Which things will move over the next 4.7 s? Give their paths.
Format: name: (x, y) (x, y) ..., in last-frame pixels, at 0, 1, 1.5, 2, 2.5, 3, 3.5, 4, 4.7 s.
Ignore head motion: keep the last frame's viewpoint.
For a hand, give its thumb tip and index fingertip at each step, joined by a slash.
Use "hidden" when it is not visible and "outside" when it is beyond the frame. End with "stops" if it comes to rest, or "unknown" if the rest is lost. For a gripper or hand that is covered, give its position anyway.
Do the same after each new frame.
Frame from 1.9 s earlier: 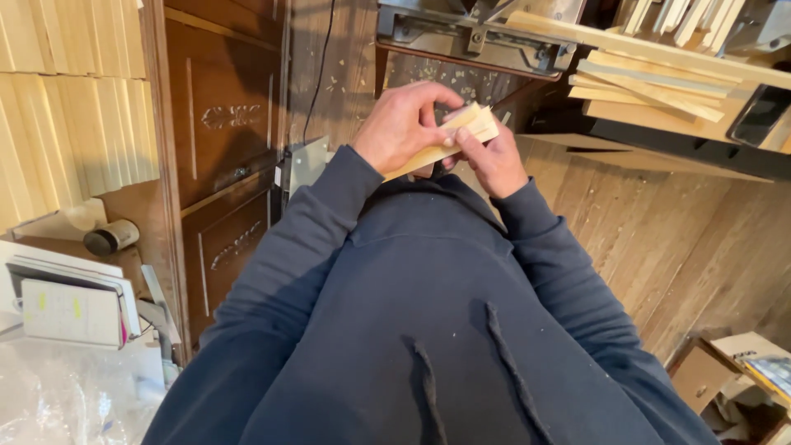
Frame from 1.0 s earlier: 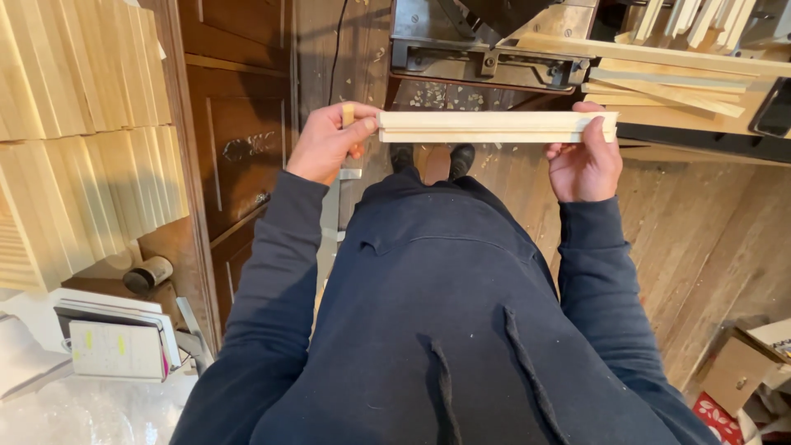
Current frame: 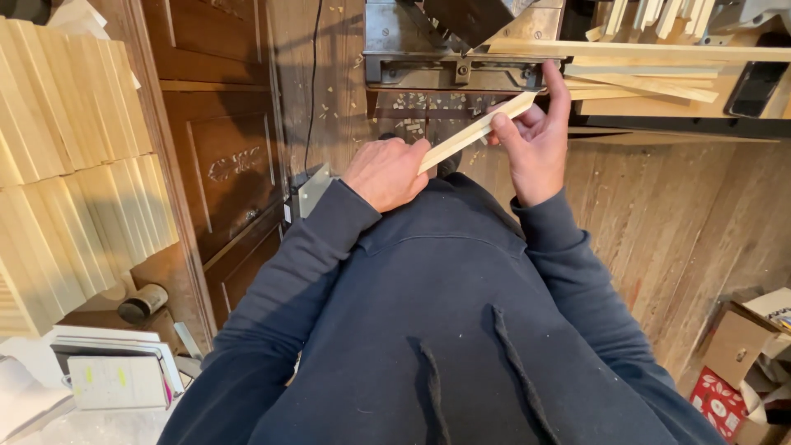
mitered wooden slat: (476, 129) (523, 101) (514, 105) (515, 109) (503, 125) (476, 142) (570, 127) (657, 113) (672, 98)
mitered wooden slat: (480, 133) (514, 107) (505, 109) (509, 112) (524, 123) (496, 139) (479, 149) (447, 124) (546, 85)
small wooden offcut: (343, 148) (364, 139) hidden hidden hidden (427, 147) hidden hidden hidden
left hand: (429, 171)/(415, 160) (400, 134)/(383, 100) (406, 124)/(393, 108) (403, 126)/(393, 110) (452, 172)/(445, 150) (453, 154)/(451, 171) (433, 170)/(428, 164) (391, 151)/(385, 144) (483, 122)/(474, 112)
right hand: (498, 117)/(533, 68) (611, 95)/(648, 72) (601, 100)/(635, 80) (599, 105)/(634, 85) (534, 112)/(585, 72) (538, 110)/(542, 104) (521, 128)/(545, 101) (628, 150)/(629, 149) (639, 80)/(635, 85)

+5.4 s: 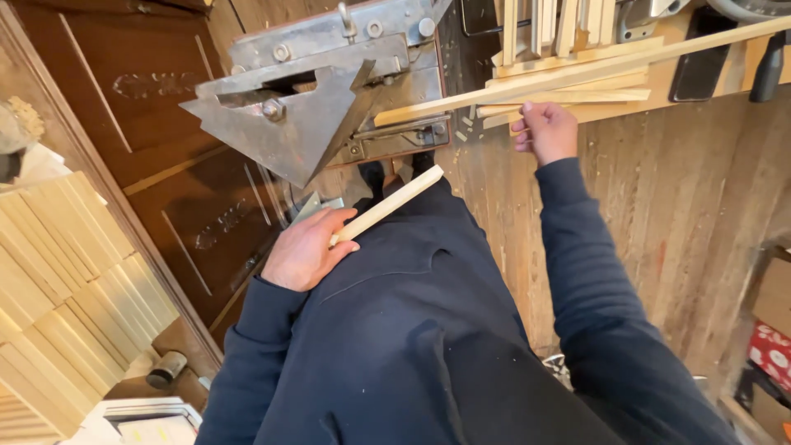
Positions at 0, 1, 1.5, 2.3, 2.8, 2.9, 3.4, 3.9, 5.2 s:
long thin wooden strip: (587, 70) (587, 70) (587, 70) (587, 70) (587, 70) (587, 70) (576, 114) (520, 218) (376, 193)
mitered wooden slat: (562, 105) (536, 114) (536, 114) (536, 114) (536, 114) (536, 114) (536, 114) (536, 114) hidden
mitered wooden slat: (386, 206) (600, 143) (569, 117) (552, 129) stops
small wooden offcut: (334, 240) (380, 224) (391, 226) (392, 201) (393, 186) (389, 188) (424, 245) hidden (217, 209)
short wooden block: hidden hidden hidden hidden (494, 51) (481, 77) (411, 119) (411, 119) hidden
left hand: (358, 248)/(351, 221) (399, 228)/(385, 217) (407, 225)/(392, 217) (407, 215)/(388, 218) (407, 213)/(391, 217) (407, 214)/(392, 219) (425, 235)/(426, 217) (396, 242)/(391, 245) (205, 205)/(206, 209)
right hand: (531, 103)/(526, 115) (563, 177)/(572, 177) (540, 116)/(541, 125) (508, 6)/outside (528, 54)/(535, 43) (512, 81)/(518, 67) (499, 129)/(504, 114) (423, 241)/(430, 229) (432, 141)/(456, 139)

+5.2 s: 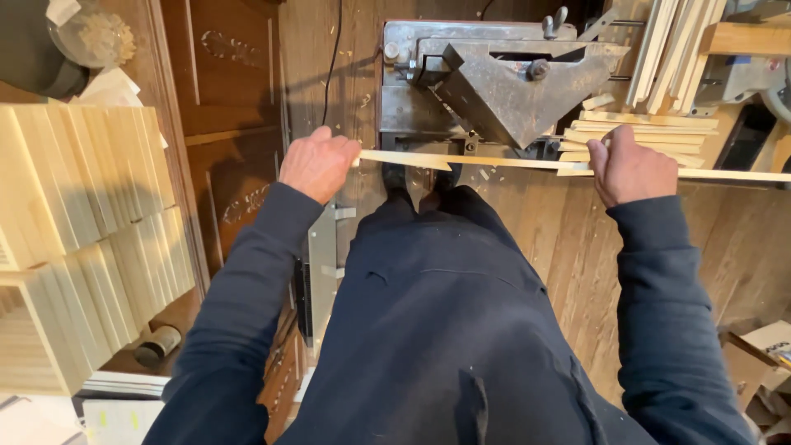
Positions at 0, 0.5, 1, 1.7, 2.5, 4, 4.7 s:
long thin wooden strip: (581, 168) (576, 115) (571, 115) (456, 132) (455, 154) (455, 150) (464, 142)
small wooden offcut: (356, 162) hidden hidden (259, 136) (297, 136) stops
left hand: (347, 155)/(345, 159) (354, 107)/(355, 108) (347, 113)/(348, 116) (286, 128)/(279, 105) (314, 131)/(307, 120) (312, 128)/(309, 120) (308, 125)/(305, 118)
right hand: (589, 141)/(613, 144) (608, 86)/(621, 90) (432, 166)/(437, 151) (409, 144)/(414, 130) (389, 157)/(389, 139) (392, 157)/(394, 134) (393, 156)/(388, 129)

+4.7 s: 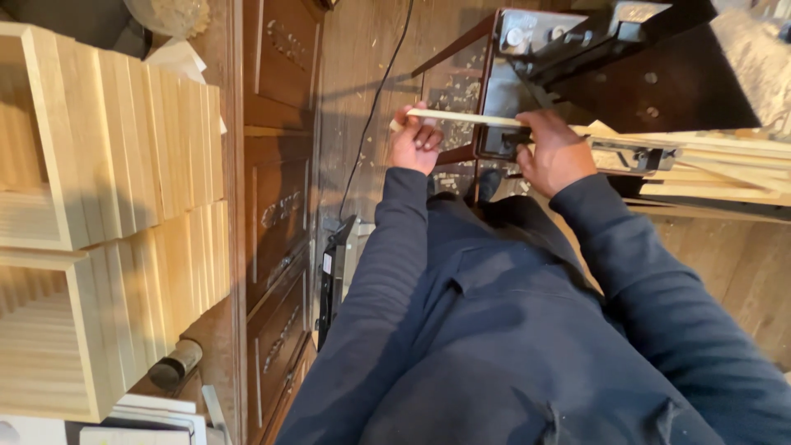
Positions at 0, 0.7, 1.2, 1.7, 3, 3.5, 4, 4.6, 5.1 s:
long thin wooden strip: (606, 133) (634, 123) (652, 115) (661, 111) (656, 113) (655, 116) (651, 116) (648, 115) (643, 113)
small wooden offcut: (395, 125) (382, 99) (508, 95) (510, 93) hidden hidden hidden hidden hidden
left hand: (408, 118)/(406, 111) (412, 89)/(421, 80) (508, 100)/(509, 101) (514, 109)/(509, 92) (522, 112)/(521, 107) (522, 115)/(526, 109) (518, 116)/(524, 111) (515, 113)/(525, 109) (518, 112)/(516, 108)
right hand: (521, 147)/(521, 117) (532, 139)/(531, 108) (539, 137)/(541, 100) (539, 137)/(543, 103) (556, 155)/(555, 119) (622, 178)/(618, 183) (585, 190)/(585, 191) (551, 163)/(551, 163) (523, 144)/(539, 104)

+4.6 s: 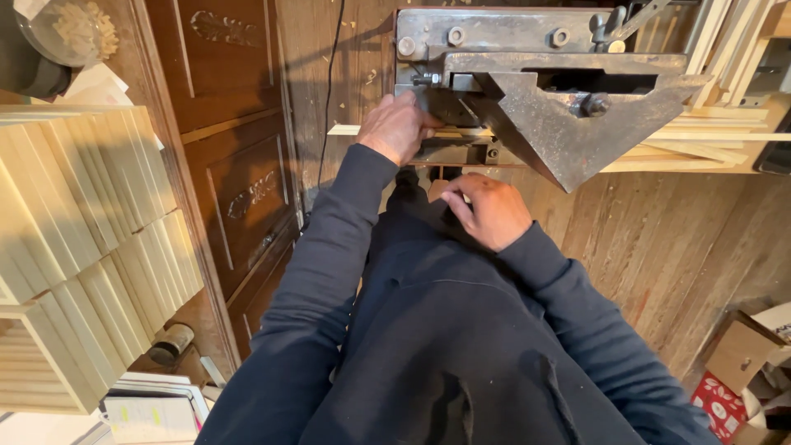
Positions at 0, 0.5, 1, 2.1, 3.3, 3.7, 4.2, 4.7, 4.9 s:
long thin wooden strip: (556, 133) (546, 136) (514, 157) (490, 167) (514, 150) (543, 129) (558, 130) (567, 135) (567, 135)
left hand: (426, 132)/(438, 126) (429, 131)/(430, 124) (334, 135)/(327, 108) (337, 134)/(332, 127) (379, 127)/(386, 122) (431, 127)/(431, 119) (432, 128)/(436, 121) stops
right hand: (446, 199)/(450, 195) (430, 169)/(442, 130) (429, 178)/(437, 141) (417, 184)/(428, 151) (426, 177)/(437, 135) (435, 171)/(443, 130) (574, 175)/(573, 171) (606, 145)/(599, 143) (607, 141)/(599, 136)

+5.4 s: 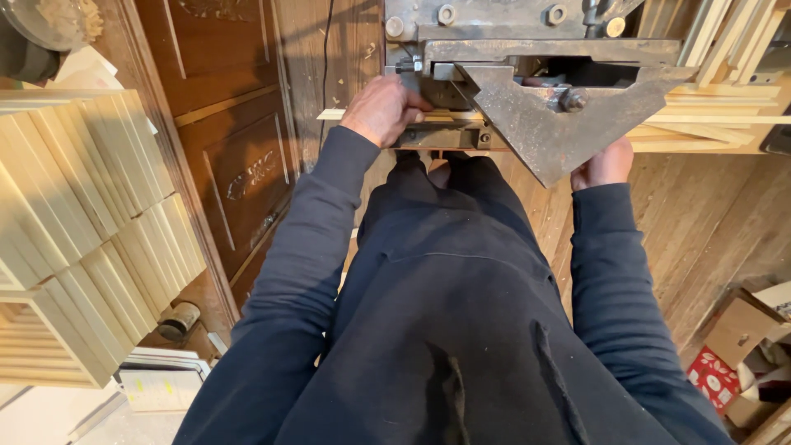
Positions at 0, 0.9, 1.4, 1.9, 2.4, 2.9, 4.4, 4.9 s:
long thin wooden strip: (550, 117) (561, 117) (576, 117) stops
left hand: (421, 115)/(424, 105) (442, 114)/(449, 107) (440, 112)/(443, 108) (440, 110)/(444, 107) (439, 111)/(446, 103) (439, 112)/(444, 105) stops
right hand: (605, 118)/(595, 109) (602, 110)/(585, 119) (606, 103)/(589, 126) (636, 134)/(647, 123) (561, 110)/(563, 94) (557, 106)/(561, 91) (540, 129)/(538, 109) (537, 132)/(537, 111)

